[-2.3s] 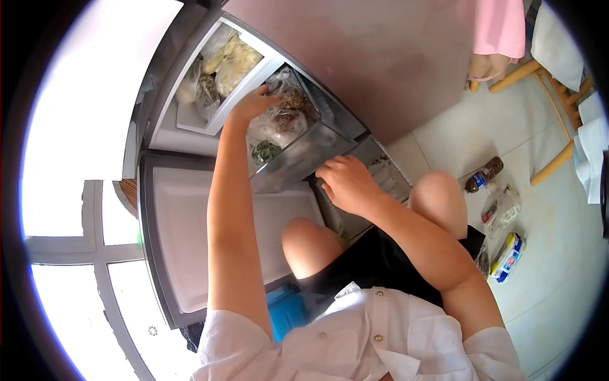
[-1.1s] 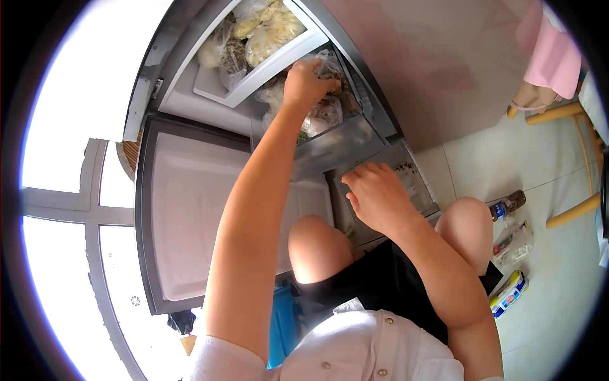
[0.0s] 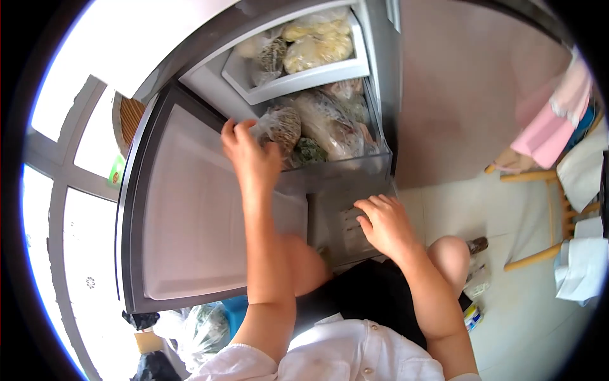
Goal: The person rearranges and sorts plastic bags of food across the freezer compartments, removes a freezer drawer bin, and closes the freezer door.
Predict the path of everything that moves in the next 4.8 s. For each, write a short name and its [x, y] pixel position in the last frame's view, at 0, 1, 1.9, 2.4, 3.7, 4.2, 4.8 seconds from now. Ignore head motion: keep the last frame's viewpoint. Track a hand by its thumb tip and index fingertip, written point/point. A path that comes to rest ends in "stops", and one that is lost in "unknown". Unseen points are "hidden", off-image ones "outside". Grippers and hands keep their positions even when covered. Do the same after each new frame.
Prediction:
large translucent white food bag: hidden [309, 15] [298, 112] [255, 132] [258, 141] [258, 137] [255, 142]
flat bag of yellow-green vegetables: [319, 26] [319, 26] [319, 26] [319, 26] [311, 16] [298, 26] [310, 24]
left hand: [264, 145]/[251, 121] [324, 144]/[314, 121] [274, 105]/[308, 87] [259, 130]/[270, 119] [255, 131]/[267, 125] [248, 130]/[259, 121] [249, 133]/[260, 124]
right hand: [363, 217]/[360, 206] [329, 17]/[317, 7] [326, 169]/[333, 164] [309, 55]/[291, 33] [324, 16]/[320, 1] [320, 25]/[313, 12] [324, 33]/[322, 13]

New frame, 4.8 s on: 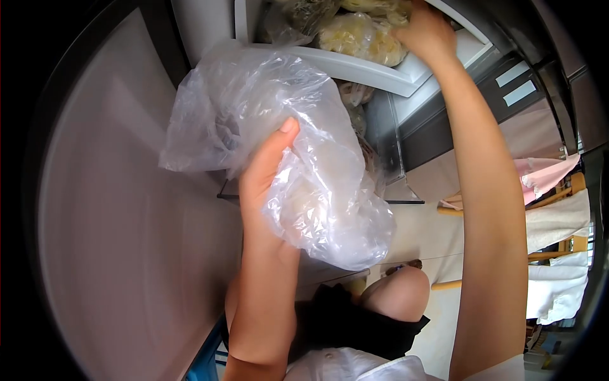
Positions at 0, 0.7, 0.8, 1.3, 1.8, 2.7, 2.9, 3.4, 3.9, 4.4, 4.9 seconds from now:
large translucent white food bag: [285, 148] [281, 142] [281, 141] [284, 153] [285, 149] [284, 158] [271, 173] [239, 178] [241, 175] [212, 179] [210, 178]
flat bag of yellow-green vegetables: [379, 7] [381, 4] [383, 7] [386, 28] [387, 132] [368, 116] [374, 119] [378, 138] [365, 98] [375, 128] [374, 125]
left hand: [281, 127]/[303, 117] [282, 120]/[301, 111] [284, 118]/[301, 109] [271, 119]/[287, 111] [269, 123]/[285, 118] [245, 126]/[268, 111] [209, 142]/[239, 116] [181, 163]/[216, 126] [174, 185]/[211, 136] [170, 234]/[202, 173] [168, 207]/[206, 146]
right hand: [398, 29]/[406, 7] [408, 21]/[419, 3] [407, 22]/[422, 5] [416, 68]/[411, 33] [407, 171]/[422, 135] [370, 141]/[385, 106] [373, 113]/[382, 95] [360, 99]/[361, 95] [346, 96]/[374, 93] [344, 111]/[372, 88] [360, 128]/[375, 105]

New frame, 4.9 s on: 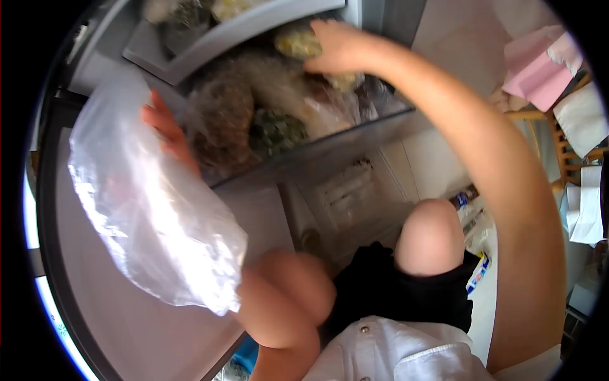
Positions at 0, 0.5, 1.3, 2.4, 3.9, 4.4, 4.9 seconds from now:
bag of brown food: [223, 110] [223, 110] [194, 113] [187, 111] [170, 112] stops
large translucent white food bag: [152, 195] [156, 194] [136, 191] [139, 196] [252, 123] [274, 89] [240, 88]
flat bag of yellow-green vegetables: [314, 52] [313, 52] [297, 17] stops
left hand: [130, 232]/[137, 176] [129, 238]/[134, 174] [110, 225]/[114, 144] [102, 212]/[109, 120] [250, 130]/[283, 109] [261, 64]/[289, 53] [221, 97]/[183, 108]
right hand: [308, 64]/[318, 33] [305, 66]/[317, 35] [212, 157]/[201, 111] [194, 135]/[205, 100] [331, 132]/[327, 79] [315, 101]/[308, 42] [302, 82]/[281, 40]

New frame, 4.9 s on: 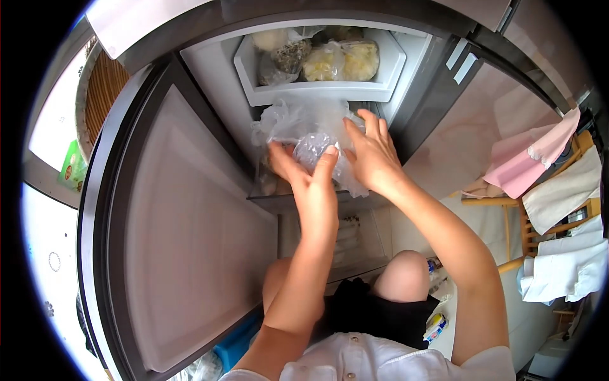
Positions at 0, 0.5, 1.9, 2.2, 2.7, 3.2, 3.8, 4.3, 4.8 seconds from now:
large translucent white food bag: [322, 143] [333, 147] [341, 137] [341, 135] [339, 139] [339, 135] [341, 127] [343, 128] [347, 119]
clear freezer drawer: [328, 200] [328, 200] [334, 198] [332, 197] [333, 194] [330, 185] [333, 167] [328, 169] [328, 160]
left hand: [325, 149]/[281, 137] [325, 161]/[307, 118] [343, 169]/[334, 145] [343, 168]/[335, 144] [327, 194]/[338, 148] [328, 182]/[334, 142] [329, 163]/[328, 127] [339, 159]/[338, 112] [338, 150]/[333, 104]
right hand: [352, 152]/[350, 121] [335, 155]/[320, 145] [362, 195]/[368, 172] [362, 194]/[372, 171] [364, 189]/[380, 184] [363, 179]/[379, 174] [353, 159]/[354, 109] [344, 159]/[338, 118] [359, 146]/[368, 127]

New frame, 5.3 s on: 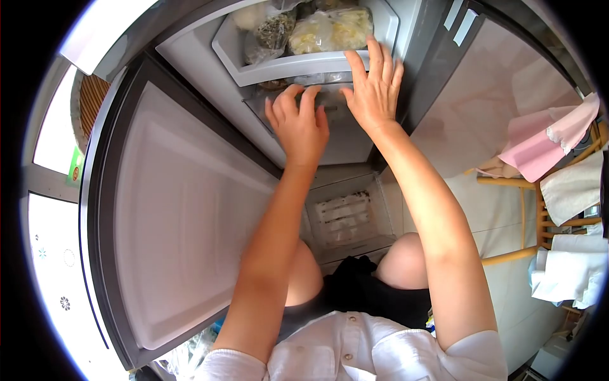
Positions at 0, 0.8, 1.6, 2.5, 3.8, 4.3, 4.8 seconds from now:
clear freezer drawer: [328, 119] [323, 108] stops
knotted clear bag of green vegetables: [190, 352] [190, 352] [190, 352] [198, 341] [377, 239] [353, 103] [340, 84]
left hand: [319, 108]/[315, 89] [308, 133]/[293, 121] [422, 218]/[423, 207] outside/[182, 373] [344, 260]/[377, 237] [316, 33]/[347, 11] [305, 23]/outside
right hand: [345, 86]/[345, 51] [341, 89]/[332, 59] [412, 253]/[409, 243] [384, 242]/[383, 239] [438, 293]/[402, 269] [393, 162]/[358, 136] [367, 121]/[346, 96]

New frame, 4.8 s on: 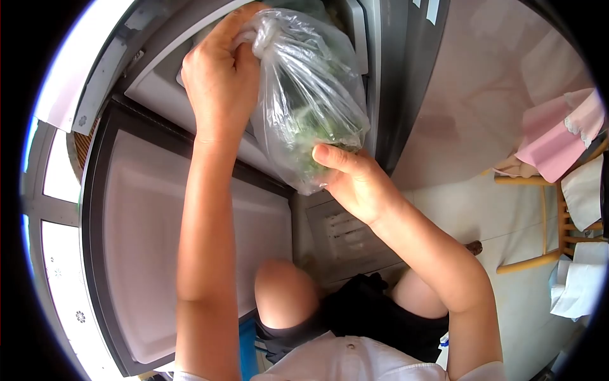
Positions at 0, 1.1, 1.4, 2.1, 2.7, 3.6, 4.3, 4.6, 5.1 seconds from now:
knotted clear bag of green vegetables: [306, 100] [265, 55] [255, 50] [255, 53] [254, 51] [253, 51] [243, 47] [251, 43] [246, 44]
left hand: [236, 45]/[261, 7] [239, 78]/[230, 75] [201, 76]/[181, 81] [241, 81]/[189, 68] [248, 82]/[190, 74] [265, 74]/[201, 61] [232, 69]/[177, 57] [238, 68]/[184, 51] [239, 64]/[182, 49]
right hand: [319, 150]/[306, 116] [267, 39]/[262, 57] [285, 8]/[299, 27] [285, 13]/[292, 20] [291, 55]/[269, 4] [287, 40]/[258, 8] [274, 46]/[240, 18] [277, 38]/[251, 11] [268, 51]/[217, 33]

